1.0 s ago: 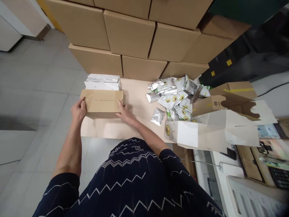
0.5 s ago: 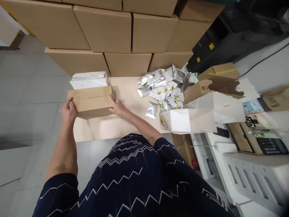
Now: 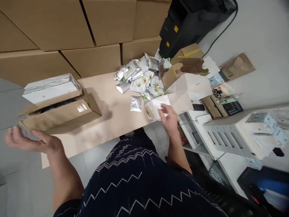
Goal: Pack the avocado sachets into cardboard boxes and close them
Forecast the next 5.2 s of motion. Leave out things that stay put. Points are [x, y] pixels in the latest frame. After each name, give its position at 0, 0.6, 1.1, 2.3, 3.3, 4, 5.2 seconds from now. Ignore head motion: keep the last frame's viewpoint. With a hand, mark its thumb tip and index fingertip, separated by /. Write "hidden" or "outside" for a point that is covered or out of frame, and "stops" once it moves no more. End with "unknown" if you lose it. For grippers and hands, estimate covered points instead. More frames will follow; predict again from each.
white avocado-print box: [165, 107] [166, 107] [124, 100] [120, 108] [118, 116] [116, 115] [124, 108]
silver avocado sachet: [136, 104] [136, 104] hidden hidden [137, 102] [137, 106] [132, 118]
left hand: [41, 128]/[22, 120] [119, 125]/[120, 121] [128, 125]/[118, 118] [130, 125]/[129, 122] [128, 133]/[129, 131] [127, 131]/[128, 126] [135, 121]/[130, 114]
right hand: [159, 110]/[159, 103] [166, 107]/[166, 111] [143, 113]/[135, 113] [137, 112]/[138, 111] [138, 103]/[136, 99] [137, 108]/[138, 106] [133, 121]/[136, 122]

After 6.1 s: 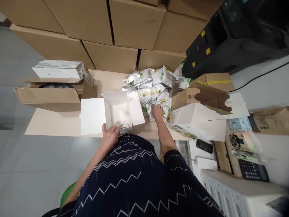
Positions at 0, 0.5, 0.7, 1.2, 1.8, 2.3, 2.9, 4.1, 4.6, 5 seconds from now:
silver avocado sachet: [163, 110] [143, 97] [118, 121] [118, 125] [124, 129] [124, 126] [124, 126] hidden hidden hidden
silver avocado sachet: hidden hidden [157, 108] [157, 108] [157, 108] [158, 107] [162, 104] [124, 125] stops
right hand: [156, 108]/[154, 105] [156, 103]/[155, 95] [129, 115]/[122, 115] [127, 122]/[121, 119] [120, 131]/[124, 132] [154, 107]/[159, 104] [163, 108]/[161, 105] [123, 128]/[122, 130] [147, 111]/[151, 106] [155, 110]/[154, 108]

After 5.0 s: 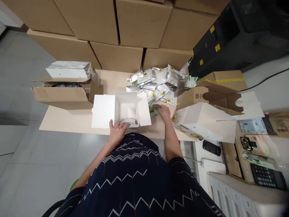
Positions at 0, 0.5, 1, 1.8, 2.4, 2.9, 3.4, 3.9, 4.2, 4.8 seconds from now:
silver avocado sachet: [155, 108] [133, 109] [125, 118] [129, 120] [129, 120] [129, 120] [129, 120] [129, 122] stops
silver avocado sachet: hidden hidden [154, 110] [151, 108] [161, 111] [162, 108] [157, 112] [156, 113] [157, 111] [133, 105]
left hand: [124, 128]/[129, 123] [124, 128]/[129, 123] [126, 129]/[127, 122] [126, 129]/[130, 123] [126, 128]/[130, 123] [126, 128]/[130, 123] [129, 129]/[131, 124] [136, 116]/[132, 120] [137, 120]/[133, 121] [128, 117]/[128, 119]
right hand: [160, 109]/[159, 107] [139, 108]/[139, 105] [132, 120]/[127, 120] [148, 110]/[151, 107] [162, 111]/[161, 109] [164, 106]/[165, 104] [158, 111]/[159, 110] [157, 112]/[156, 111] [159, 110]/[158, 109] [135, 105]/[131, 103]

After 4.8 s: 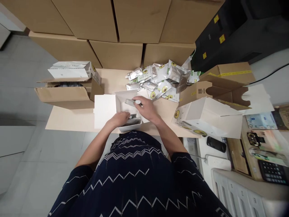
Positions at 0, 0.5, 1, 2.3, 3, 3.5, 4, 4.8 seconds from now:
silver avocado sachet: [133, 102] [130, 113] [133, 117] [133, 117] [133, 117] hidden hidden hidden
silver avocado sachet: hidden hidden hidden hidden [159, 110] [176, 99] [128, 103] [131, 113]
left hand: [129, 115]/[130, 116] [123, 114]/[127, 111] [127, 116]/[130, 112] [131, 118]/[130, 113] [131, 118]/[130, 113] [132, 118]/[131, 114] [131, 118]/[131, 114] [131, 117]/[127, 107]
right hand: [135, 102]/[131, 101] [129, 113]/[126, 112] [129, 115]/[126, 116] unknown

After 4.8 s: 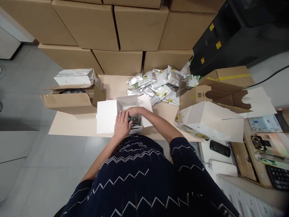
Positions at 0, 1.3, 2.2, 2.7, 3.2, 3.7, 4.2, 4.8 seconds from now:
silver avocado sachet: [153, 98] [153, 105] [157, 94] [132, 111] [133, 115] stops
silver avocado sachet: hidden [161, 93] [161, 93] [161, 93] [161, 93] [161, 92] [156, 102] [157, 110]
right hand: [127, 116]/[127, 117] [153, 113]/[159, 110] [163, 95]/[164, 92] [128, 110]/[127, 110] [128, 114]/[128, 117] [153, 94]/[157, 93] [160, 106]/[160, 104] [151, 110]/[151, 106]

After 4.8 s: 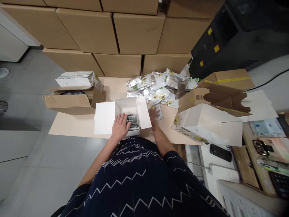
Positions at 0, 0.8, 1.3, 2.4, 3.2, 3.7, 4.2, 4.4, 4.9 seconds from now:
silver avocado sachet: [155, 112] [157, 112] [128, 105] [129, 112] [132, 115] [132, 115] hidden hidden hidden
silver avocado sachet: hidden hidden hidden hidden [149, 99] [160, 95] [127, 103] [127, 107] [129, 111]
right hand: [149, 112]/[150, 108] [160, 112]/[159, 107] [138, 104]/[130, 102] [126, 112]/[124, 112] [147, 103]/[147, 103] [167, 94]/[168, 93] [130, 103]/[127, 102] [125, 104]/[123, 104] [122, 112]/[124, 113]

